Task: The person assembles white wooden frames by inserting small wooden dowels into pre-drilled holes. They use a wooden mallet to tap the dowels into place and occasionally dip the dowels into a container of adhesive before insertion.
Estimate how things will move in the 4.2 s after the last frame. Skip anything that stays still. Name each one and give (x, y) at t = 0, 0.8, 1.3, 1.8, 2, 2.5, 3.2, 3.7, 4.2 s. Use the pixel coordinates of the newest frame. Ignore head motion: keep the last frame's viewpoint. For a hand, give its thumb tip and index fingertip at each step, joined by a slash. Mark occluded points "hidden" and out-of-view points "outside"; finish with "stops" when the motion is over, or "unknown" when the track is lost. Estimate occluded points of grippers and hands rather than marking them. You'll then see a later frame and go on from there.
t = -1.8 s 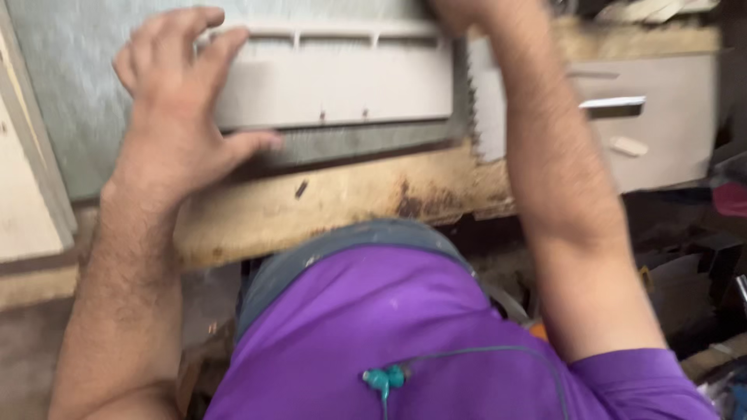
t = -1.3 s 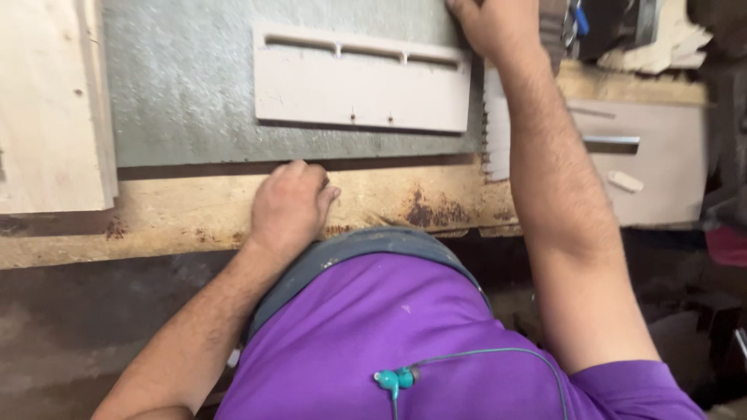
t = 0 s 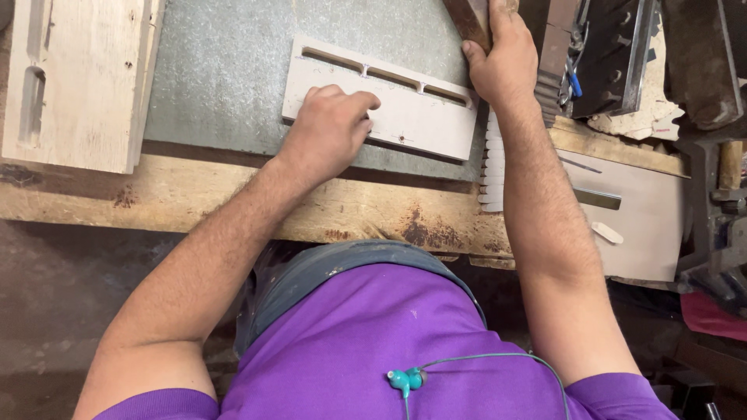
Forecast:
white slotted panel: (382, 100) (382, 100) (382, 100) (382, 100) (382, 100) (385, 70) (382, 63) stops
long wooden mallet block: (469, 19) (440, 162) (433, 180) (450, 167) (417, 150) (455, 120) (399, 97) (409, 81) (480, 75)
small dark dowel pin: (369, 129) (368, 130) hidden hidden hidden (368, 84) stops
left hand: (372, 123)/(374, 105) (369, 133)/(370, 100) (376, 131)/(379, 93) (378, 127)/(375, 82) (357, 117)/(352, 60) (357, 127)/(332, 31) (359, 128)/(320, 38) (359, 125)/(318, 33) (354, 125)/(312, 37)
right hand: (467, 46)/outside (451, 228)/(479, 172) (452, 237)/(469, 186) (453, 229)/(478, 175) (442, 215)/(457, 159) (453, 204)/(496, 151) (427, 167)/(443, 102) (427, 170)/(451, 106) (434, 171)/(481, 126)

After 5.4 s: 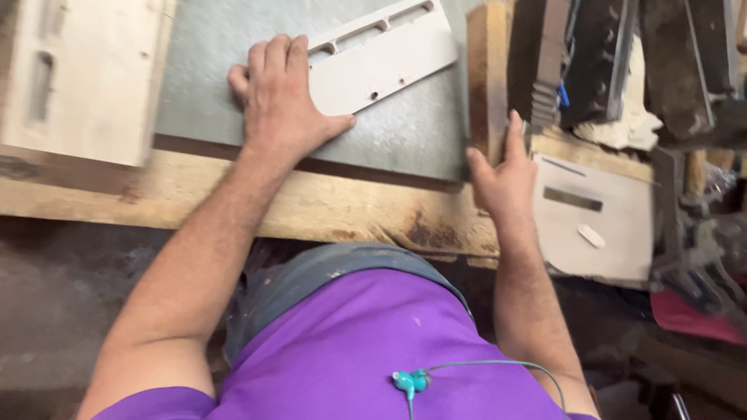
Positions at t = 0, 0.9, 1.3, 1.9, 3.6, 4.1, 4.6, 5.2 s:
white slotted panel: (362, 61) (391, 84) stops
white slotted panel: hidden (257, 108) (397, 153) (391, 142) (394, 154) (404, 160) stops
white slotted panel: hidden hidden hidden hidden (352, 23) (315, 39) stops
slotted plywood board: (84, 61) (84, 61) (84, 61) (134, 53) hidden hidden hidden hidden
white plastic jar: outside outside outside outside outside outside outside (331, 156)
round cream jar lid: hidden hidden hidden hidden hidden hidden outside (394, 158)
left hand: (348, 123)/(300, 38) (218, 167)/(259, 117) (360, 121)/(388, 139) (192, 133)/(71, 37) (300, 15)/outside unknown
right hand: (472, 152)/(517, 110) (473, 136)/(519, 107) (421, 204)/(437, 141) (422, 172)/(423, 123) (405, 194)/(413, 156) (426, 197)/(445, 161) (410, 180)/(416, 156) (358, 195)/(388, 113)

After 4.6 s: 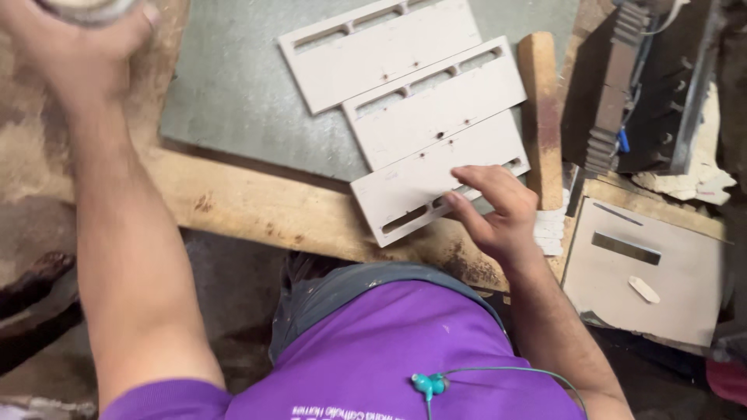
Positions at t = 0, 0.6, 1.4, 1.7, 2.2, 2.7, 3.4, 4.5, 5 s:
white plastic jar: (89, 7) (382, 161) (330, 186) (262, 176) (348, 147) (289, 165) (221, 181) (206, 165) (206, 165)
round cream jar lid: (84, 2) (438, 165) (459, 186) (311, 226) (313, 217) (314, 206) stops
left hand: (143, 36)/outside (417, 204)/(413, 126) (318, 244)/(363, 164) (276, 229)/(278, 126) (350, 172)/(368, 115) (302, 188)/(284, 122) (255, 226)/(167, 153) (319, 192)/(311, 177) (395, 223)/(401, 200)
right hand: (448, 190)/(455, 167) (398, 199)/(433, 123) (436, 226)/(454, 153) (331, 228)/(314, 204) (389, 128)/(352, 128) (362, 131)/(322, 148) (363, 158)/(350, 144) (390, 120)/(382, 92) (400, 226)/(402, 206)

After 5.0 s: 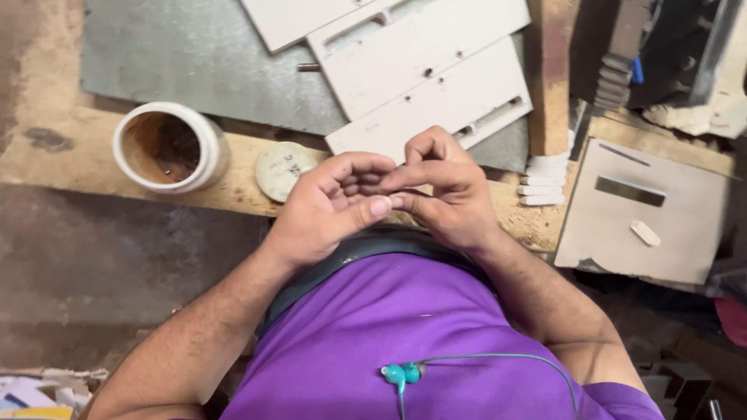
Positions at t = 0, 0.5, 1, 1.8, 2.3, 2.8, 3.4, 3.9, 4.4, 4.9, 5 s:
long wooden mallet block: (552, 61) (547, 51) (539, 60) (509, 123) (451, 150) (482, 145) (459, 149) (458, 121) (427, 105) (430, 104) (483, 98)
small dark dowel pin: (388, 191) (398, 125) (406, 74) (407, 84) (406, 86) (405, 87) (398, 89) stops
left hand: (380, 201)/(386, 172) (400, 114)/(400, 107) (397, 80)/(400, 68) (398, 93)/(405, 66) (389, 88)/(394, 63) (398, 94)/(396, 65) (390, 177)/(372, 103) (365, 199)/(363, 120) (367, 196)/(366, 118) (369, 197)/(369, 125) (370, 198)/(369, 127)
right hand: (387, 203)/(388, 180) (516, 89)/(547, 56) (528, 84)/(535, 84) (503, 216)/(518, 181) (466, 226)/(497, 175) (465, 222)/(499, 171) (464, 228)/(501, 175) (457, 204)/(499, 155) (441, 196)/(471, 131) (449, 201)/(483, 136) (471, 204)/(526, 151)

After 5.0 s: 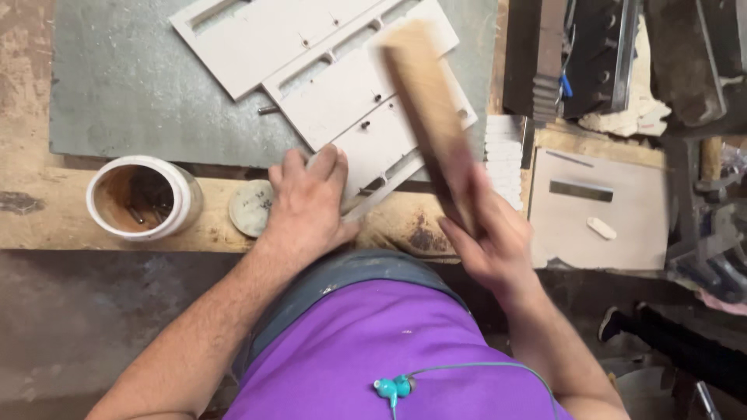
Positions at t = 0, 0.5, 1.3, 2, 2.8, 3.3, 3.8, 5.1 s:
long wooden mallet block: (434, 126) (417, 152) (401, 150) (417, 149) (470, 143) (463, 144) (456, 147) (429, 157)
small dark dowel pin: (267, 110) (267, 110) (267, 110) (267, 110) (279, 96) (381, 100) (385, 98) hidden
left hand: (350, 224)/(342, 159) (352, 227)/(342, 162) (353, 222)/(341, 161) (354, 233)/(334, 158) (278, 102)/(276, 100) (376, 100)/(391, 67) (381, 100)/(391, 63) (372, 109)/(386, 70)
right hand: (441, 219)/(479, 167) (429, 225)/(452, 172) (427, 223)/(444, 164) (433, 228)/(456, 173) (455, 216)/(490, 168) (453, 218)/(488, 170) (448, 220)/(483, 171) (447, 230)/(470, 177)

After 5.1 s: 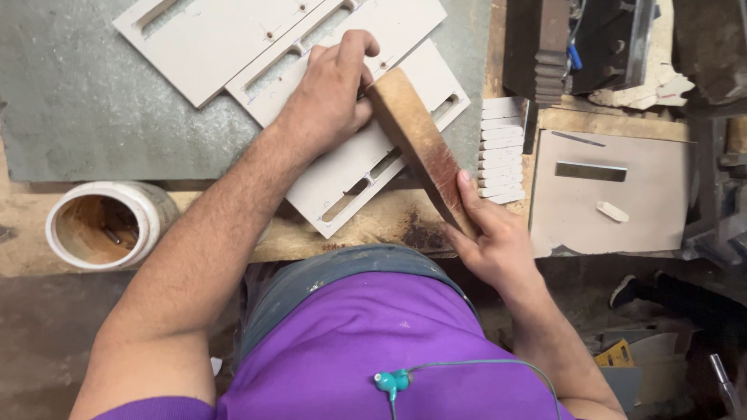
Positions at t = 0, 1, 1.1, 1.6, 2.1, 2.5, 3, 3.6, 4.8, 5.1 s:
white slotted panel: (371, 138) (379, 135) (384, 149) (383, 167) (387, 163) (383, 167) (385, 165) stops
long wooden mallet block: (423, 152) (441, 140) (441, 139) (418, 141) (417, 142) (417, 169) (439, 157) (430, 166) (471, 151) (462, 157)
round cream jar lid: (240, 218) (240, 218) (240, 218) (240, 218) (240, 218) (240, 218) (240, 218) (240, 218) (240, 218) (259, 230)
left hand: (359, 100)/(370, 57) (357, 218)/(344, 154) (355, 225)/(348, 162) (357, 229)/(352, 154) (360, 227)/(359, 152) (361, 232)/(354, 154) (361, 230)/(358, 153) (360, 231)/(355, 152) (204, 242)/(187, 215) (268, 230)/(229, 192)
right hand: (445, 229)/(468, 173) (445, 219)/(480, 162) (447, 219)/(482, 163) (439, 216)/(466, 163) (436, 219)/(464, 163) (441, 237)/(464, 183) (452, 241)/(484, 185) (441, 240)/(468, 185) (455, 228)/(498, 172) (451, 234)/(492, 177)

